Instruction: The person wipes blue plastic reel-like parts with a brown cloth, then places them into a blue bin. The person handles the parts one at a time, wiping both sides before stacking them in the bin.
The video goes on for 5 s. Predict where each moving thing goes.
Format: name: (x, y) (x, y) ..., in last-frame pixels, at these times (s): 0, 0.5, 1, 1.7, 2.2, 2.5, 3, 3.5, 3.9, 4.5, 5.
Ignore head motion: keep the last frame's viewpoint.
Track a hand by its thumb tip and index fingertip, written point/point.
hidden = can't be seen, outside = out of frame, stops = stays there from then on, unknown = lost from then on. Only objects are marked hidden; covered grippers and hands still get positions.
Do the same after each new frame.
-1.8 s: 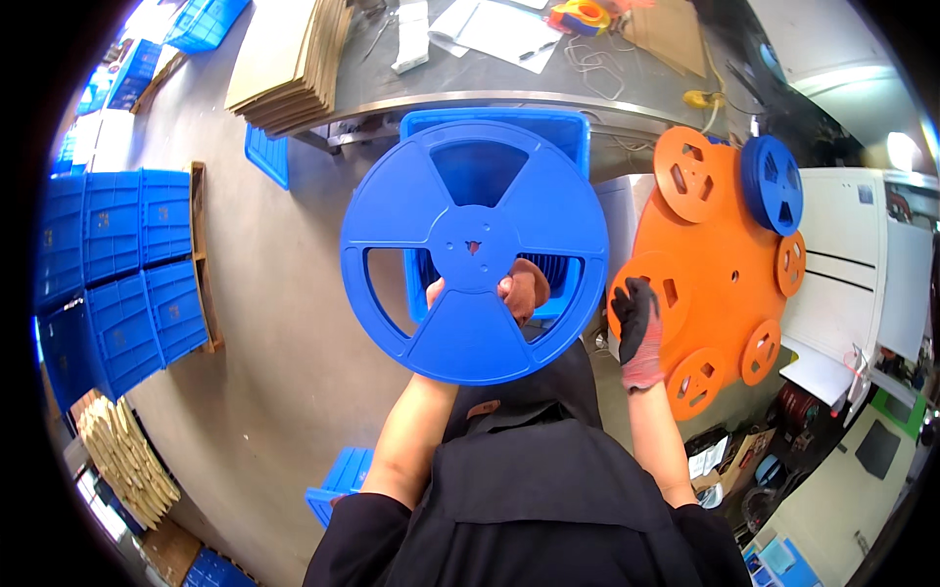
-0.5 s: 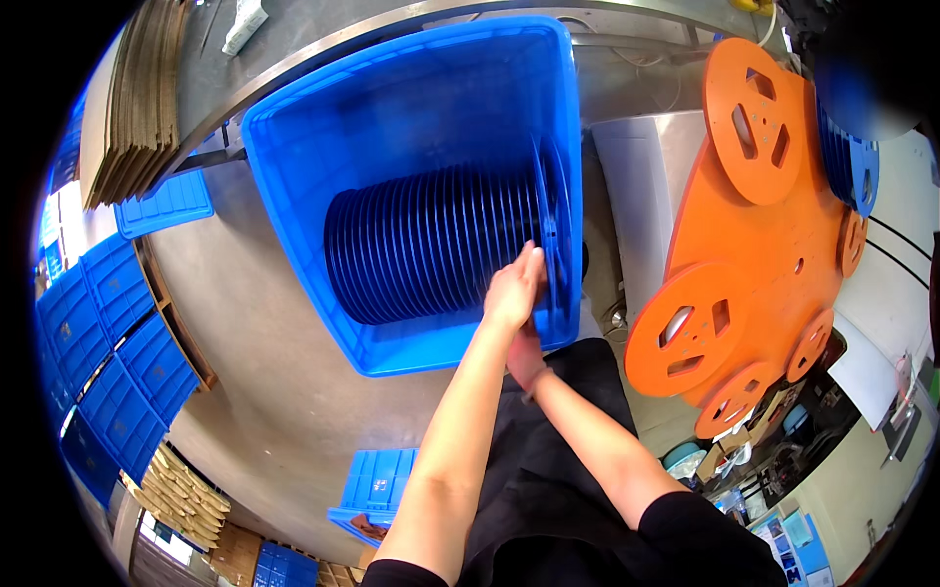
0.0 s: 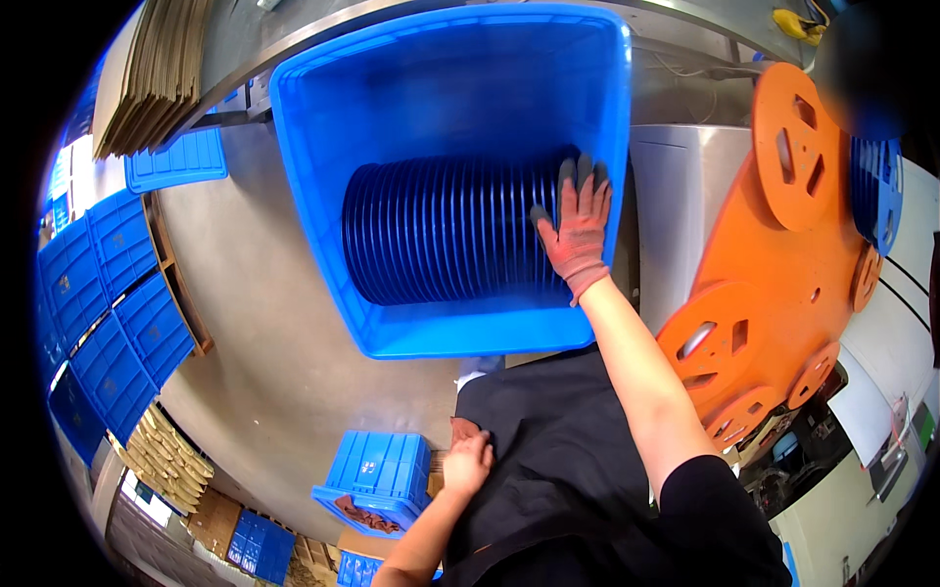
brown cloth: (464, 431) (463, 426) (463, 425) (480, 415) (540, 403) (557, 410) (561, 408) (557, 403) (533, 398) (411, 392) (403, 402)
stack of blue plastic reels: (877, 191) (877, 191) (877, 191) (877, 191) (877, 191) (870, 170) (872, 170) (861, 213) (826, 292) (706, 400) outside
left hand: (489, 444)/(486, 434) (493, 444)/(491, 435) (496, 444)/(493, 434) (504, 436)/(487, 416) (555, 432)/(548, 417) (575, 435)/(565, 426) (579, 432)/(569, 423) (571, 429)/(564, 419) (540, 423)/(537, 407) (417, 404)/(405, 401) (397, 404)/(398, 401)
right hand: (541, 225)/(567, 184) (530, 246)/(540, 207) (484, 283)/(478, 248) (662, 366)/(682, 323) (854, 236)/(882, 227) (852, 249)/(868, 219) (851, 244)/(851, 233) (811, 252)/(815, 250) (769, 380)/(773, 363) (629, 494)/(644, 469) outside

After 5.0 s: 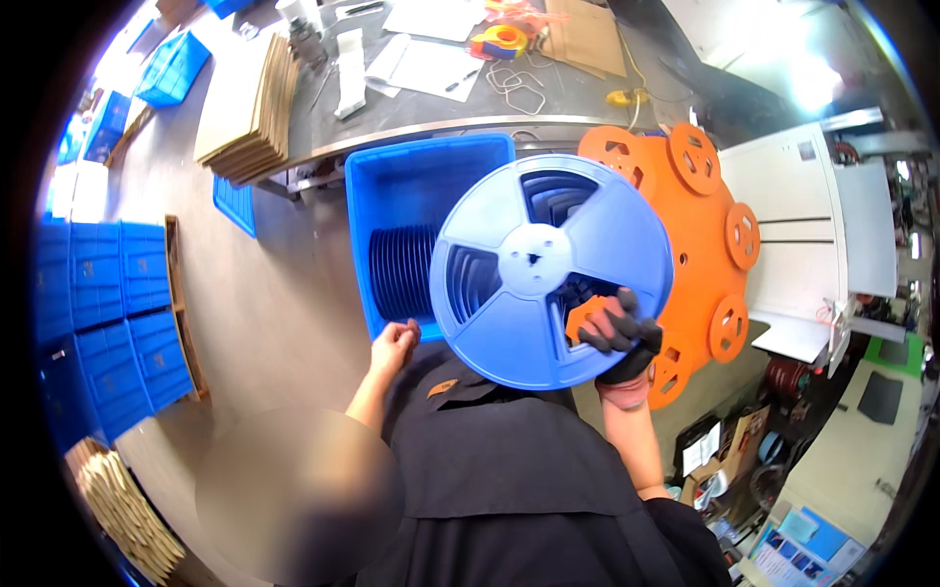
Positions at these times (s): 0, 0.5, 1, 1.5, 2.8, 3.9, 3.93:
brown cloth: (410, 332) (387, 218) (553, 307) (407, 322) (459, 354) (493, 276) (494, 276)
stack of blue plastic reels: (543, 267) (538, 300) (532, 323) (546, 302) (650, 344) (676, 332) (677, 331)
blue plastic reel: hidden hidden hidden (528, 303) (506, 233) (494, 221) (495, 222)
left hand: (407, 331)/(406, 334) (404, 246)/(403, 239) (555, 360)/(563, 349) (421, 333)/(430, 313) (442, 313)/(453, 305) (488, 251)/(484, 244) (490, 251)/(485, 243)
right hand: (646, 326)/(624, 301) (669, 367)/(641, 346) (655, 380)/(611, 364) (671, 346)/(650, 333) (704, 356)/(688, 346) (702, 363)/(682, 351) (701, 363)/(681, 352)

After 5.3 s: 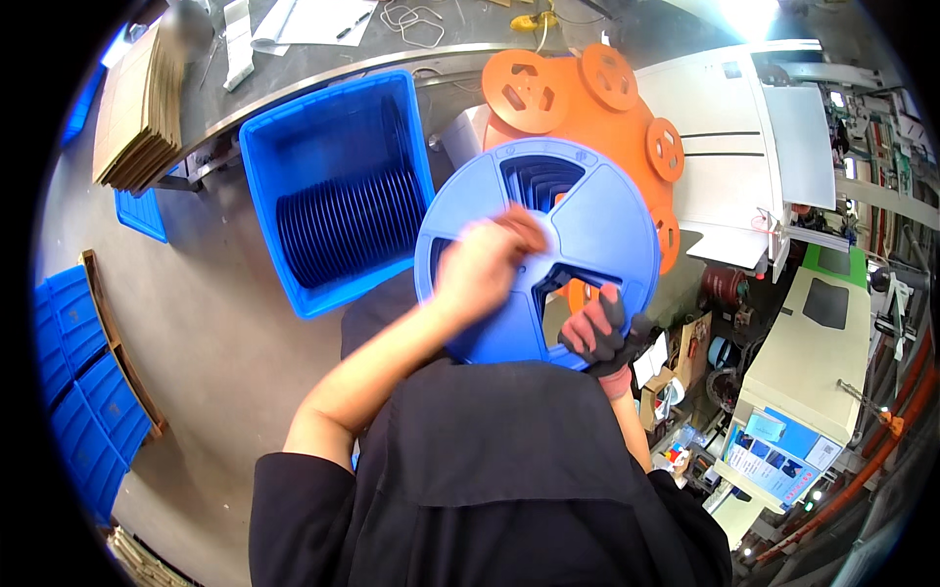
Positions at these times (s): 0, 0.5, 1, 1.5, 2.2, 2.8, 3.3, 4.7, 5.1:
brown cloth: (519, 230) (404, 259) (470, 260) (405, 249) (410, 322) (362, 316) (372, 233) (337, 250) (497, 238)
stack of blue plastic reels: (538, 252) (547, 232) (528, 238) (539, 245) (586, 225) (577, 264) (602, 247) (537, 223) (482, 260)
blue plastic reel: (535, 244) (538, 219) (513, 229) (529, 233) (477, 197) (408, 191) (376, 160) hidden hidden
blue plastic reel: hidden hidden hidden hidden hidden hidden hidden (537, 222) (486, 249)
left hand: (496, 253)/(504, 247) (433, 294)/(459, 274) (508, 279)/(518, 265) (424, 266)/(434, 250) (417, 291)/(431, 275) (343, 281)/(356, 259) (366, 205)/(372, 193) (337, 233)/(323, 210) (492, 276)/(505, 254)
right hand: (649, 313)/(612, 292) (672, 261)/(642, 245) (659, 276)/(621, 246) (659, 280)/(628, 257) (639, 213)/(593, 195) (617, 274)/(586, 272) (632, 273)/(602, 273) (670, 295)/(642, 271) (631, 305)/(583, 293)

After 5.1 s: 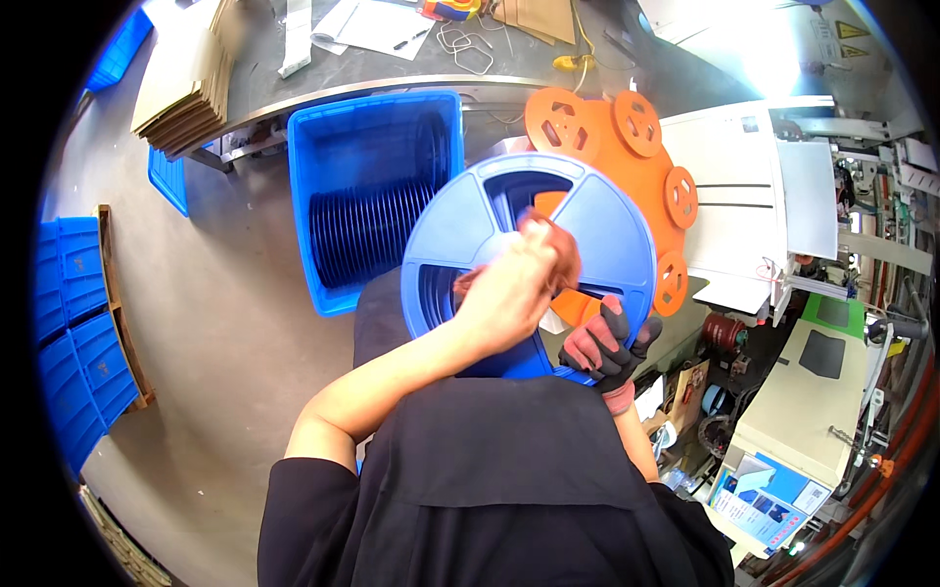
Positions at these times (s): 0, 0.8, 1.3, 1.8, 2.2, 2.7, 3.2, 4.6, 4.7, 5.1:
brown cloth: (546, 252) (427, 291) (448, 324) (398, 314) (378, 278) (412, 225) (418, 255) (477, 276) (481, 272) (439, 330)
stack of blue plastic reels: (529, 271) (570, 252) (610, 265) (585, 283) (604, 278) (612, 272) (623, 254) (560, 260) (564, 255) hidden
blue plastic reel: (529, 264) (561, 237) (570, 239) (444, 184) (399, 178) (422, 160) (440, 154) hidden hidden hidden
blue plastic reel: hidden hidden hidden (573, 280) (594, 277) (602, 272) (611, 253) (554, 252) (556, 247) (499, 209)
left hand: (537, 286)/(552, 268) (425, 298)/(447, 260) (456, 302)/(474, 286) (380, 260)/(391, 251) (379, 235)/(380, 230) (415, 193)/(416, 189) (423, 232)/(406, 221) (464, 325)/(490, 305) (468, 325)/(489, 305) (441, 281)/(449, 266)
right hand: (656, 323)/(617, 309) (692, 305)/(658, 273) (688, 246)/(627, 232) (627, 281)/(600, 280) (638, 298)/(613, 294) (643, 299)/(619, 299) (676, 289)/(646, 281) (678, 277)/(643, 273) (686, 268)/(642, 259) (642, 262)/(611, 258)

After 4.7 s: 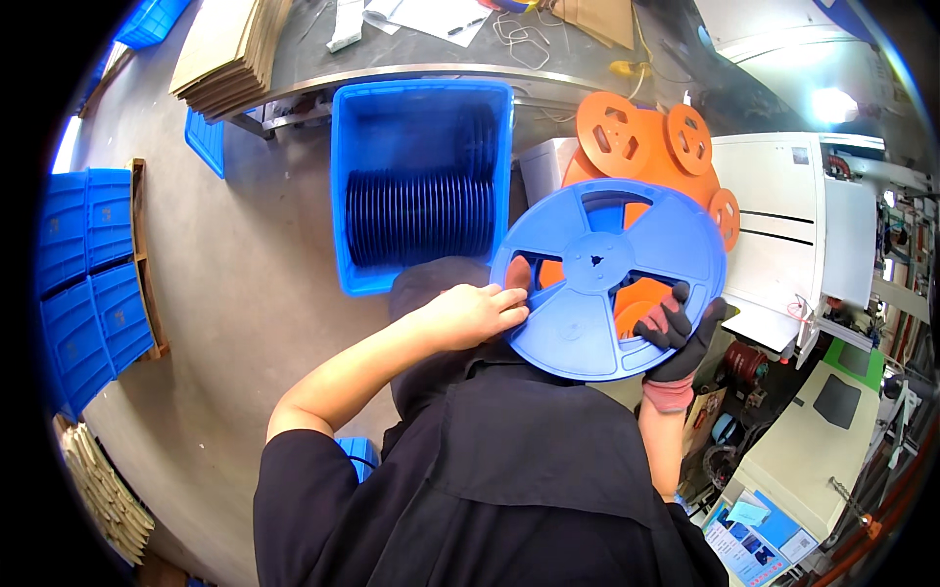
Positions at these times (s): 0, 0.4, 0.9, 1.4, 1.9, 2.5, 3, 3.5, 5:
brown cloth: (515, 276) (465, 330) (410, 303) (409, 265) (448, 213) (435, 265) (516, 199) (517, 259) (427, 312)
blue plastic reel: (596, 261) (542, 213) (494, 189) (464, 170) (456, 151) (466, 152) hidden hidden hidden
blue plastic reel: hidden (666, 256) (628, 295) (634, 278) (637, 277) (638, 253) (552, 239) (552, 243) (521, 186)
left hand: (495, 328)/(520, 311) (473, 281)/(484, 265) (414, 246)/(429, 237) (416, 218)/(422, 209) (447, 183)/(453, 178) (441, 236)/(435, 224) (520, 223)/(537, 201) (528, 265)/(558, 246) (435, 258)/(449, 246)
right hand: (724, 303)/(682, 288) (681, 290)/(650, 281) (660, 320)/(650, 316) (673, 310)/(650, 314) (670, 311)/(650, 316) (693, 304)/(669, 305) (644, 289)/(622, 294) (645, 318)/(625, 305) (687, 309)/(670, 294)

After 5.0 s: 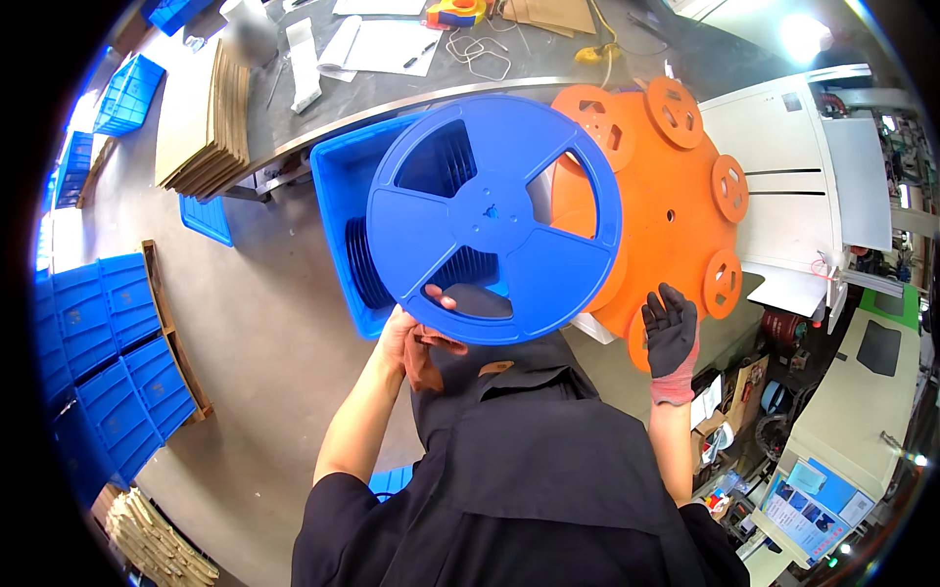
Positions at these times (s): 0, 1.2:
brown cloth: (425, 357) (450, 255)
blue plastic reel: (492, 216) (448, 192)
left hand: (421, 305)/(435, 290) (447, 226)/(449, 221)
right hand: (692, 305)/(673, 291) (664, 315)/(648, 308)

